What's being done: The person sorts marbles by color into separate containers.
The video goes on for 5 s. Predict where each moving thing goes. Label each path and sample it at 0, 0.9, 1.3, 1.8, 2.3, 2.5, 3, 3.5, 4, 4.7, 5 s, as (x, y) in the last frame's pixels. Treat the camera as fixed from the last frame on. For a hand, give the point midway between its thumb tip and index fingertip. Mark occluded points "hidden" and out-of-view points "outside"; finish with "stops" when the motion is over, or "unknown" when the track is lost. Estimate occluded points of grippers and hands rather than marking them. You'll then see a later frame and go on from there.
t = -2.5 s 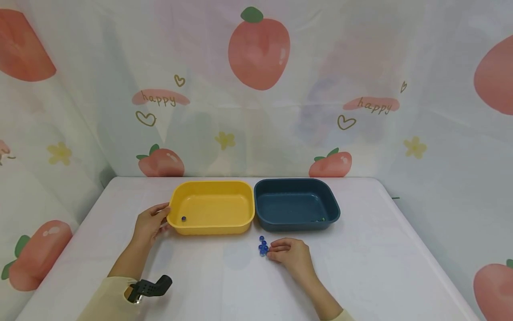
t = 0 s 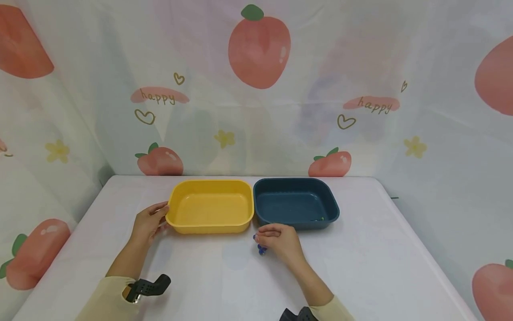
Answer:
blue marble: (255, 236) (244, 220) (240, 218) (239, 217) (231, 196) stops
right hand: (266, 233) (255, 218) (251, 215) (250, 214) (251, 215) (254, 219) (269, 235) (278, 240) (276, 243) stops

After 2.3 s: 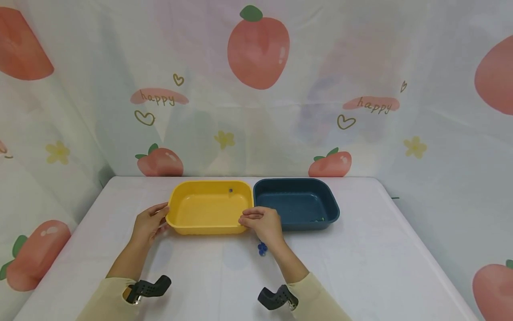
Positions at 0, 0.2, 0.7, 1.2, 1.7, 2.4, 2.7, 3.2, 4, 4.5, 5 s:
blue marble: (265, 248) (265, 248) (265, 248) (265, 248) (265, 248) (264, 247) (265, 247) (265, 247) (265, 246) (262, 243) (257, 236)
right hand: (251, 216) (253, 220) (269, 235) (278, 241) (276, 243) (275, 244) (275, 244) (276, 244) (276, 242) (273, 238) (268, 232)

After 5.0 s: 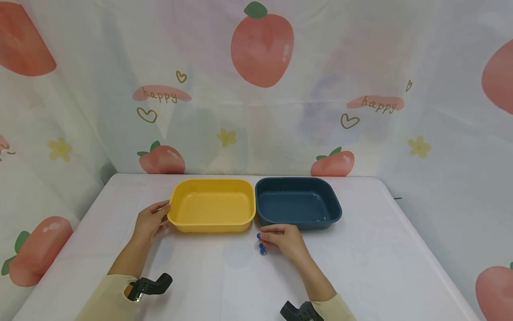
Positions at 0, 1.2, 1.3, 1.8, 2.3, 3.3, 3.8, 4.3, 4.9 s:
blue marble: (259, 235) (244, 220) (243, 219) (236, 216) (234, 217) (182, 206) stops
right hand: (270, 231) (257, 217) (255, 216) (249, 213) (248, 214) (269, 230) (278, 240) (274, 246) (272, 250)

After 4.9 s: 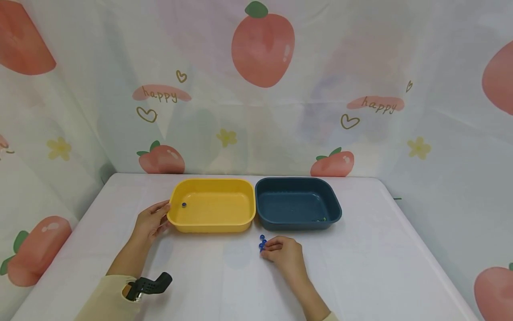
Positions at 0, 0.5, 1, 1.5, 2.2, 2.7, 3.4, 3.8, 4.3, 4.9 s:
blue marble: (261, 251) (261, 250) (261, 250) (260, 248) (255, 238) (248, 231) (233, 221) (117, 319) stops
right hand: (272, 250) (272, 250) (273, 248) (272, 245) (266, 235) (259, 228) (248, 218) (247, 220) (224, 243) (187, 284)

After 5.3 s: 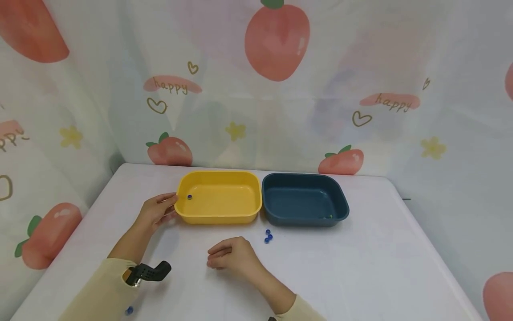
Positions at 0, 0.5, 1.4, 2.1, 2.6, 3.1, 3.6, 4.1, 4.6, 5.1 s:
right hand: (218, 257) (244, 241) (273, 233) (284, 232) (282, 233) (280, 233) (280, 233) (281, 234) (280, 232) (274, 224)

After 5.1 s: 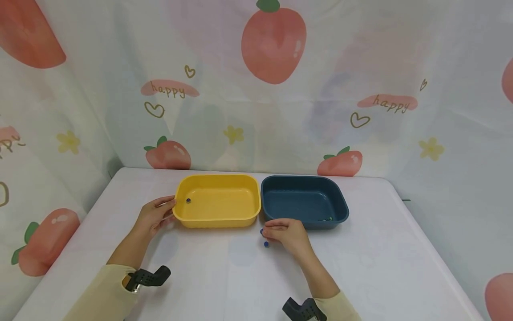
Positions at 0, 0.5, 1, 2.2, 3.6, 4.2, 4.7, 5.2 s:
blue marble: (262, 232) (257, 222) (248, 214) (186, 218) stops
right hand: (273, 227) (266, 216) (260, 209) (259, 213) (279, 240) stops

